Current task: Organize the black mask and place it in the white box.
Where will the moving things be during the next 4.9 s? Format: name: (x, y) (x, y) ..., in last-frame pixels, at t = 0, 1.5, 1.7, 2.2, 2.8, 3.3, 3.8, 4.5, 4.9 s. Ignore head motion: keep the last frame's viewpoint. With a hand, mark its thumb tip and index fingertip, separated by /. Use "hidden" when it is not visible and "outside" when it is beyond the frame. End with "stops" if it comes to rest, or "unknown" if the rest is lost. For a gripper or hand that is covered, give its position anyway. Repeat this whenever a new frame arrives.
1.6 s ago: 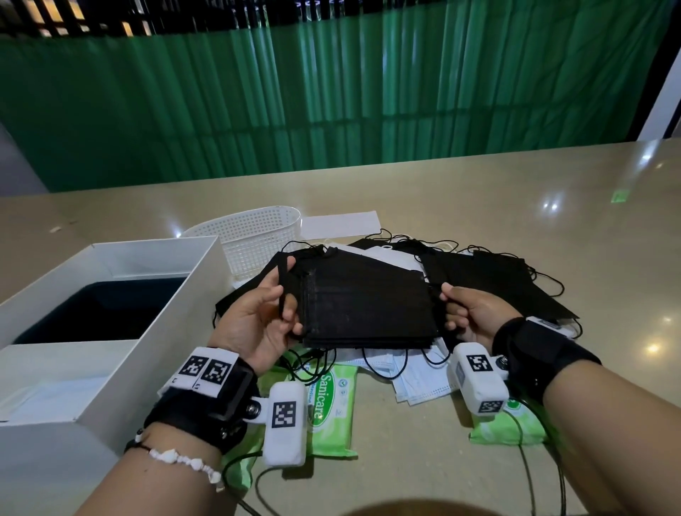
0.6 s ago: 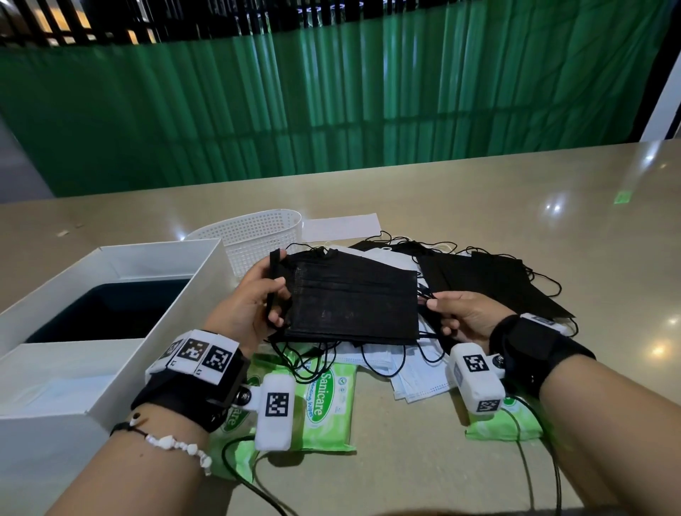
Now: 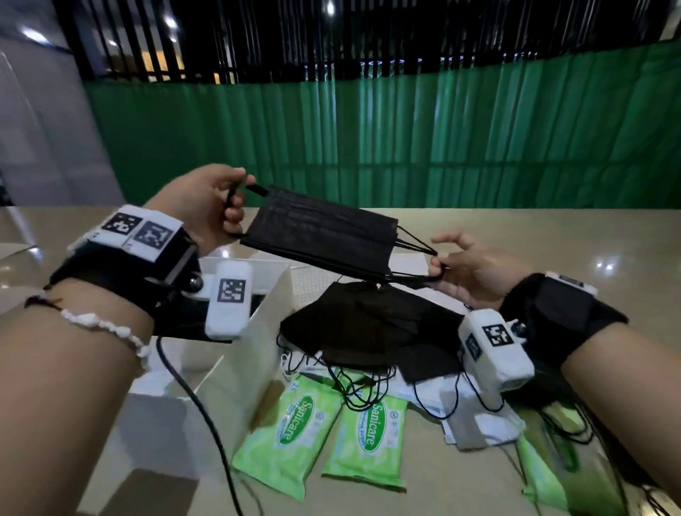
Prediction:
black face mask: (335, 325) (335, 325) (335, 325) (335, 325) (366, 334) (366, 295) (427, 291) (400, 344) (398, 343)
black face mask: (561, 341) (561, 341) (561, 341) (561, 341) (561, 341) (561, 341) (562, 348) (584, 344) (538, 281)
left hand: (245, 175)/(257, 184) (258, 193)/(252, 202) (322, 200)/(315, 205) (367, 296)/(355, 302) (346, 342)/(332, 330) (356, 275)/(362, 277) (397, 289)/(410, 290) (379, 343)/(379, 339) (380, 344)/(384, 340)
right hand: (435, 258)/(435, 241) (374, 260)/(367, 260) (424, 261)/(418, 263) (511, 321)/(507, 322) (545, 337)/(567, 345) (567, 353)/(588, 361) (568, 358)/(590, 373) (601, 346)/(611, 357) (553, 285)/(556, 283)

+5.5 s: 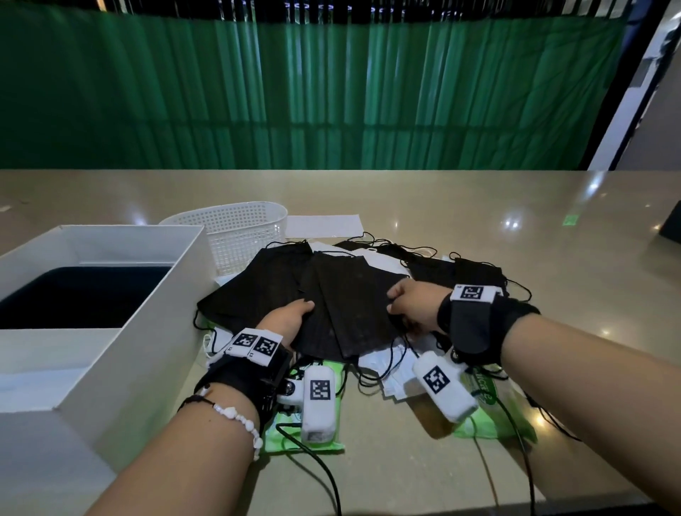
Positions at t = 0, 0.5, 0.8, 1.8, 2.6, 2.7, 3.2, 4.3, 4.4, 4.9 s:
black face mask: (356, 303) (334, 304) (336, 307) (336, 307) (335, 309) (337, 309) (336, 309) hidden hidden hidden
bunch of black masks: (555, 377) (555, 377) (555, 377) (537, 368) (409, 294) (410, 315) (416, 327) (425, 324) (423, 326) (429, 330)
bunch of black masks: (266, 287) (266, 287) (266, 287) (266, 287) (266, 287) (266, 287) (266, 287) (266, 287) (266, 287) (281, 300)
left hand: (312, 302)/(312, 304) (326, 303)/(328, 315) (318, 320)/(326, 310) (317, 319)/(327, 312) (316, 321)/(326, 312) (315, 321)/(325, 311) (317, 322)/(326, 310) (397, 334)/(388, 313) (413, 327)/(387, 311) (322, 275)/(327, 276)
right hand: (389, 308)/(393, 301) (366, 318)/(364, 316) (459, 273)/(464, 280) (527, 347)/(537, 343) (421, 278)/(408, 272) (423, 299)/(410, 292) (424, 305)/(423, 310) (414, 298)/(412, 312) (413, 304)/(412, 313) (429, 315)/(432, 316)

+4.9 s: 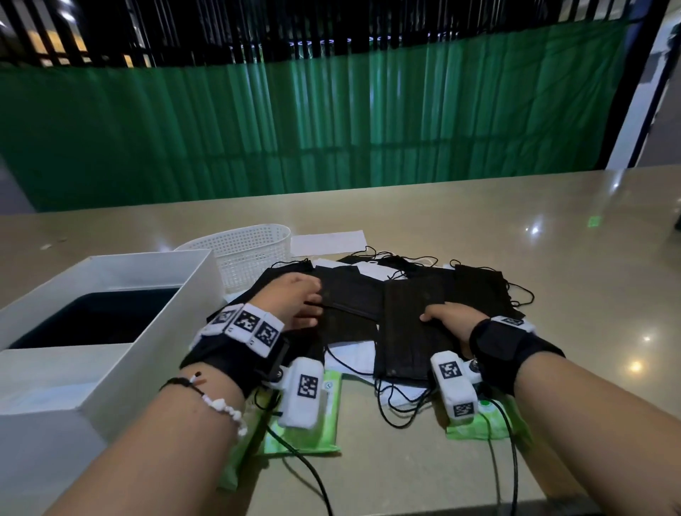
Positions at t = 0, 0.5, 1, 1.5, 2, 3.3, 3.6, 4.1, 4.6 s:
bunch of black masks: (285, 313) (293, 322) (280, 272) (280, 253) (264, 238) (266, 304) (267, 299) (283, 212) (297, 192)
black face mask: (349, 293) (349, 293) (333, 289) (342, 273) (317, 265) (345, 298) (345, 298) (352, 283) (360, 318)
left hand: (317, 286)/(321, 287) (284, 322)/(269, 334) (255, 252)/(262, 247) (259, 233)/(260, 221) (245, 221)/(260, 203) (237, 287)/(238, 283) (235, 257)/(237, 263) (265, 182)/(259, 199) (276, 202)/(281, 187)
right hand: (425, 320)/(427, 321) (425, 315)/(423, 317) (422, 303)/(419, 314) (423, 296)/(420, 318) (425, 302)/(425, 317) (427, 312)/(425, 317) (425, 310)/(425, 316) (425, 310)/(432, 308) (428, 312)/(423, 316)

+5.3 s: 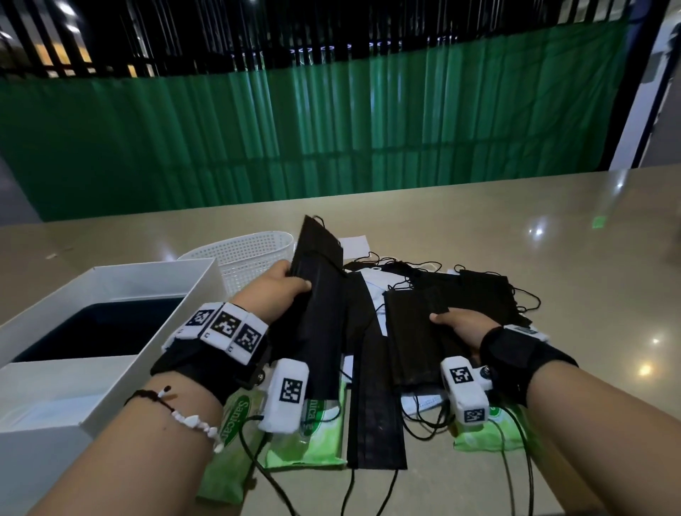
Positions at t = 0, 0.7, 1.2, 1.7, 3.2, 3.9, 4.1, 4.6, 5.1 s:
bunch of black masks: (416, 338) (373, 292) (352, 308) (335, 265) (347, 286) (218, 233) (126, 251) (114, 326) hidden
bunch of black masks: (316, 303) (343, 202) (326, 235) (300, 215) hidden hidden hidden hidden hidden
left hand: (310, 282)/(310, 277) (335, 248)/(353, 236) (324, 267)/(329, 253) (340, 280)/(299, 227) (257, 250)/(261, 248) (106, 177)/(96, 149) (31, 180)/outside (38, 256)/(37, 268) (112, 181)/(116, 191)
right hand: (431, 319)/(427, 319) (400, 254)/(381, 257) (367, 249)/(343, 276) (351, 314)/(349, 287) (408, 284)/(421, 292) (336, 253)/(329, 245) (252, 264)/(231, 253) (197, 278)/(175, 270) (317, 264)/(309, 263)

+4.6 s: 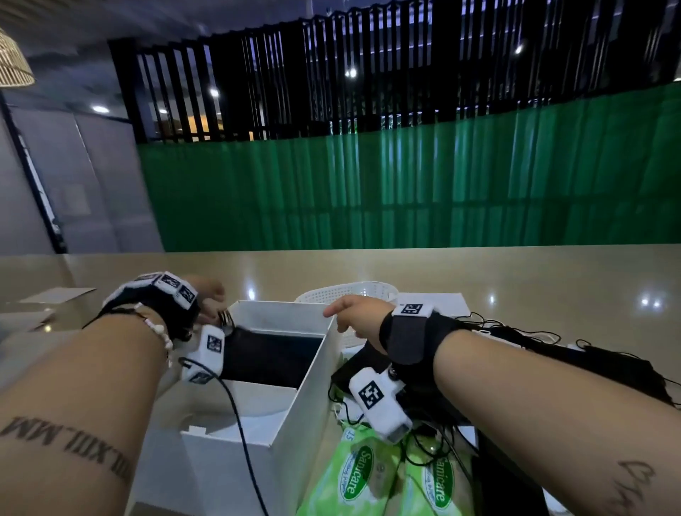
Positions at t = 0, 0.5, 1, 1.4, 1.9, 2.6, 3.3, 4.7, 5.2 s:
bunch of black masks: (437, 378) (437, 378) (437, 378) (437, 378) (446, 376) (423, 352) (497, 441) (470, 471) (450, 450)
bunch of black masks: hidden hidden hidden (606, 413) (616, 403) (606, 401) (627, 382) (519, 411) (529, 408)
left hand: (219, 290)/(221, 300) (287, 236)/(288, 245) (442, 282)/(433, 282) (412, 358)/(403, 363) (448, 369)/(434, 373) (428, 361)/(435, 362) (500, 429)/(509, 407) (477, 426)/(467, 419) (439, 427)/(440, 421)
right hand: (339, 323)/(322, 315) (442, 323)/(437, 322) (521, 385)/(523, 387) (563, 369)/(565, 373) (640, 399)/(666, 413) (643, 420)/(662, 434) (639, 386)/(662, 391) (561, 435)/(546, 418) (546, 424)/(537, 410)

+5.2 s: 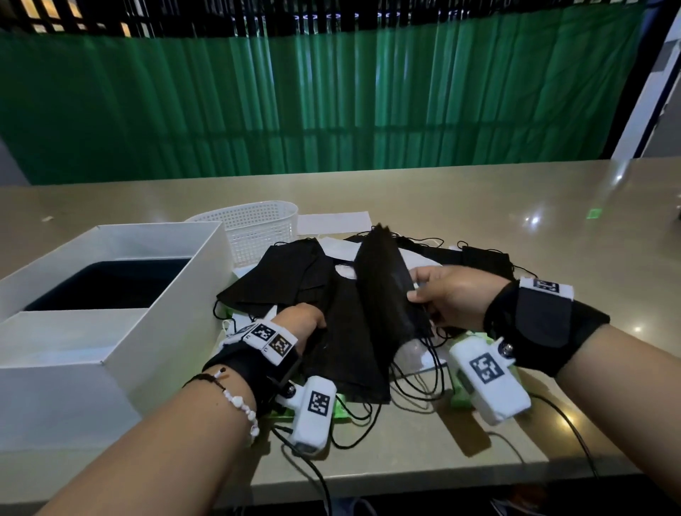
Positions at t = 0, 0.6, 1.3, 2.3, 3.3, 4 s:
bunch of black masks: (346, 346) (365, 337) (354, 260) (377, 326) (379, 328) (384, 330)
left hand: (324, 325)/(324, 320) (337, 295)/(350, 309) (326, 251)/(339, 239) (323, 327)/(307, 325) (317, 327)/(306, 326) (329, 343)/(322, 338)
right hand: (405, 305)/(399, 294) (379, 341)/(390, 343) (390, 308)/(387, 302) (436, 296)/(432, 295) stops

